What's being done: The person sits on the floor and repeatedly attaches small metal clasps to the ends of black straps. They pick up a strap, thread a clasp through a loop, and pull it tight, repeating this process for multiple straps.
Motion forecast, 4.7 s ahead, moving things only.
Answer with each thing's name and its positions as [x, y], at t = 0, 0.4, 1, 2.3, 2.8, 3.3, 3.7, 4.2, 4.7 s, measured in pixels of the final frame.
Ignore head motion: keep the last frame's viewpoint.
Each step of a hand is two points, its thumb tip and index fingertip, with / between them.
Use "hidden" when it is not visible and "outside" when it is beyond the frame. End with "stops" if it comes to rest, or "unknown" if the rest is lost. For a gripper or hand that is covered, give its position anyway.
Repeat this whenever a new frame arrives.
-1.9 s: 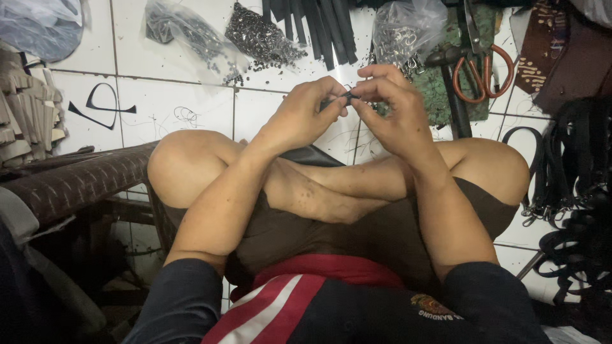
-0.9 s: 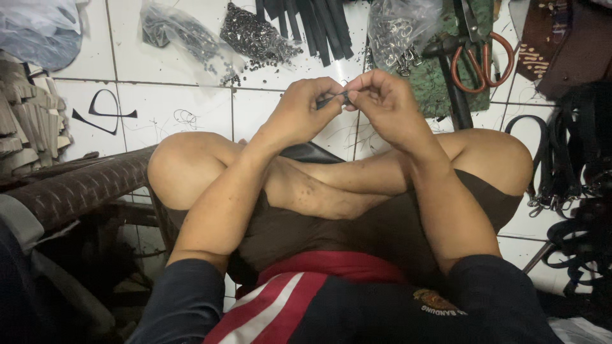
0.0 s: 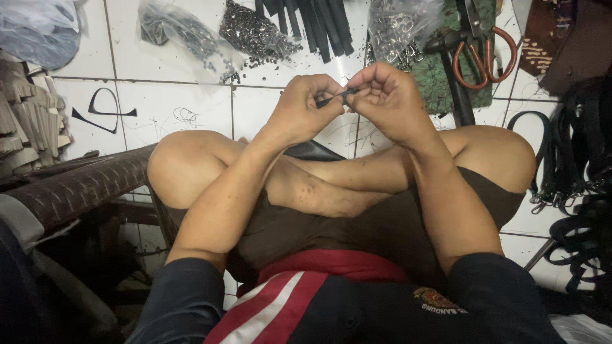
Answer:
black strap with metal clasp: [338, 97] [345, 95] [339, 96] [246, 28] [320, 70] [334, 76] [322, 88] [328, 96] [261, 80]
left hand: [341, 103]/[346, 99] [345, 99]/[350, 102] [341, 100]/[346, 102] [245, 35]/[248, 32] [316, 80]/[321, 74] [329, 87]/[336, 80] [326, 88]/[330, 82] [330, 108]/[331, 91] [326, 101]/[329, 93]
right hand: [347, 98]/[353, 86] [349, 96]/[352, 84] [344, 100]/[347, 86] [292, 103]/[295, 98] [344, 88]/[345, 78] [333, 86]/[341, 82] [333, 86]/[342, 82] [333, 99]/[331, 80] [334, 99]/[333, 89]

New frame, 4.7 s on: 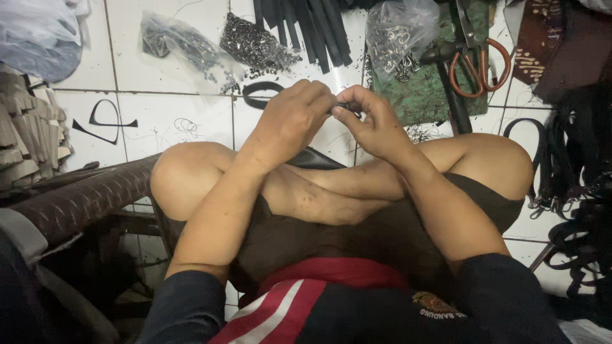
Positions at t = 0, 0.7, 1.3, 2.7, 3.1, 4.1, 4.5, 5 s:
black strap with metal clasp: [263, 93] [263, 88] [340, 108] hidden hidden hidden hidden hidden
black strap: hidden hidden hidden hidden hidden [276, 140] [299, 139] [325, 130]
left hand: [327, 112]/[330, 104] [325, 116]/[328, 109] [339, 119]/[345, 108] [250, 29]/[239, 4] [291, 40]/[289, 19] [274, 134]/[277, 120] [303, 127]/[311, 125] [334, 138]/[335, 130]
right hand: [335, 110]/[333, 100] [330, 112]/[330, 107] [343, 107]/[343, 105] [337, 47]/[338, 40] [328, 40]/[331, 41] [400, 81]/[410, 72] [412, 76]/[415, 73] [406, 104]/[420, 84]

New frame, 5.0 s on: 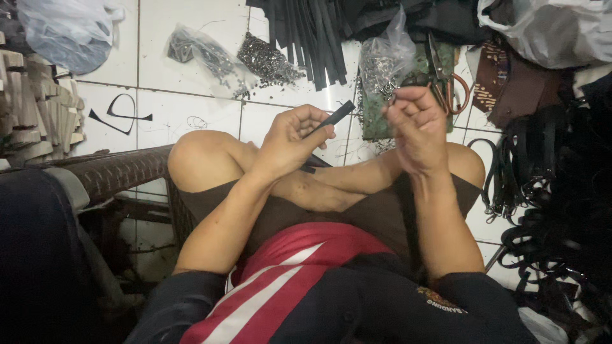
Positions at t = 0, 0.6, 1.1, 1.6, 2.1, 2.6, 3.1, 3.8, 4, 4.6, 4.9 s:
black strap: [327, 122] [332, 136] [314, 144] [249, 102] [243, 100] [252, 94] [272, 85] [339, 104] [349, 112] [350, 129] [348, 133]
metal swivel clasp: [390, 98] [355, 121] [328, 140] [256, 62] [247, 64] [257, 61] [283, 66] [357, 97] [366, 106] [356, 120] [356, 122]
left hand: [334, 129]/[335, 123] [324, 144]/[338, 135] [306, 149]/[321, 144] [252, 82]/[255, 82] [244, 75]/[248, 76] [252, 80]/[255, 75] [272, 88]/[274, 80] [329, 120]/[333, 109] [341, 128]/[343, 117] [345, 141]/[345, 128] [345, 142]/[344, 131]
right hand: [389, 108]/[399, 94] [359, 115]/[364, 108] [324, 132]/[326, 125] [289, 99]/[289, 93] [285, 94]/[286, 94] [297, 87]/[295, 84] [309, 86]/[314, 84] [340, 132]/[348, 127] [344, 138]/[355, 130] [355, 131]/[362, 124] [352, 131]/[361, 124]

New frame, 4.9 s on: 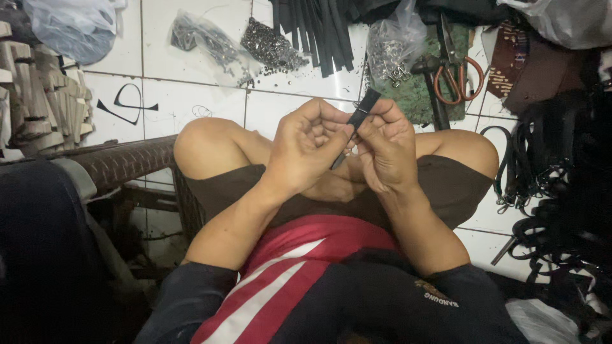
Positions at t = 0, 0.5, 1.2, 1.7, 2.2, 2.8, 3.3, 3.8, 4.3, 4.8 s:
black strap: [354, 121] [358, 123] [361, 120] [362, 121] [366, 120] [366, 122] [365, 121] [361, 119] [350, 134] [339, 141]
metal swivel clasp: [361, 110] [367, 111] [366, 110] [366, 111] [374, 113] [374, 113] [370, 114] [363, 112] [365, 128] [376, 132]
left hand: [350, 131]/[349, 120] [350, 131]/[352, 121] [352, 130]/[354, 117] [355, 128]/[354, 114] [355, 129]/[354, 116] [355, 130]/[355, 117] [357, 130]/[356, 121] [354, 125]/[357, 111] [352, 134]/[358, 131] [350, 142]/[357, 139]
right hand: [358, 119]/[368, 111] [366, 118]/[378, 106] [372, 120]/[381, 105] [369, 120]/[373, 107] [367, 124]/[379, 107] [368, 120]/[380, 107] [372, 123]/[387, 107] [368, 118]/[387, 98] [383, 124]/[378, 106] [358, 139]/[363, 123]

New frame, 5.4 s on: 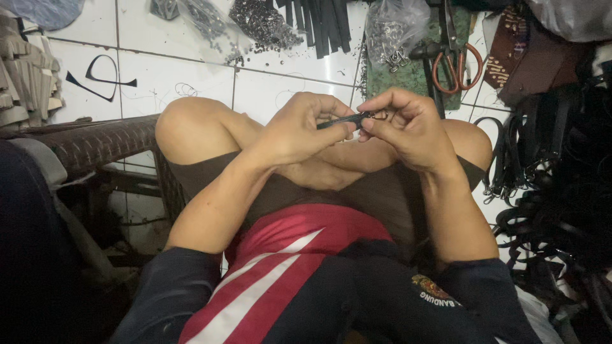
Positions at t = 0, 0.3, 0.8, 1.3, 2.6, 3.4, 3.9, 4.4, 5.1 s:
black strap: [339, 121] [337, 120] [338, 120] [338, 119] [335, 119] [174, 115] [158, 69] [194, 63] [326, 167]
metal swivel clasp: [379, 115] [380, 114] [379, 113] [378, 112] [378, 111] [153, 46] [146, 20] hidden hidden
left hand: [350, 128]/[358, 121] [349, 125]/[356, 119] [353, 124]/[359, 121] [351, 124]/[359, 114] [349, 120]/[354, 116] [142, 73]/[138, 69] [149, 51]/[150, 47] outside [336, 94]/[342, 79]
right hand: [362, 125]/[363, 108] [359, 125]/[362, 105] [356, 122]/[359, 103] [358, 123]/[362, 104] [353, 119]/[353, 103] [316, 73]/[318, 68] [257, 67]/[257, 63] [309, 137]/[306, 116] [358, 123]/[360, 109]

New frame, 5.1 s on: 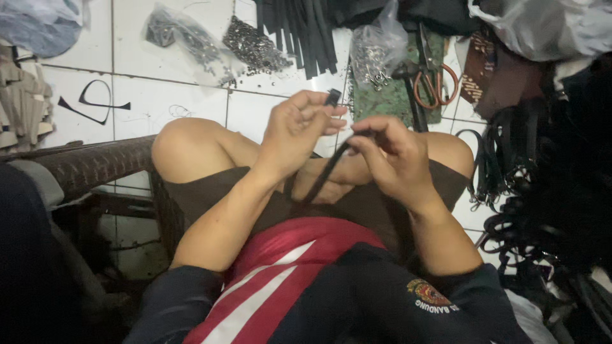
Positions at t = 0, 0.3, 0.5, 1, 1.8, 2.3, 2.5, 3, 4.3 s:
black strap: [320, 182] [331, 168] [332, 170] [348, 128] [341, 136] [327, 143] stops
metal swivel clasp: hidden hidden hidden hidden [367, 127] [363, 131] [361, 132] [358, 136] [367, 139]
left hand: [327, 115]/[332, 101] [344, 128]/[352, 118] [341, 130]/[352, 121] [346, 139]/[357, 125] [328, 139]/[334, 136] [337, 141]/[334, 141] [338, 143]/[334, 143] [339, 141]/[336, 143] [339, 148]/[343, 141]
right hand: [348, 140]/[350, 128] [350, 134]/[349, 126] [351, 131]/[362, 127] [359, 124]/[367, 114] [361, 131]/[356, 127] [353, 135]/[346, 133] [353, 134]/[347, 132] [349, 141]/[347, 131] [348, 146]/[345, 127]

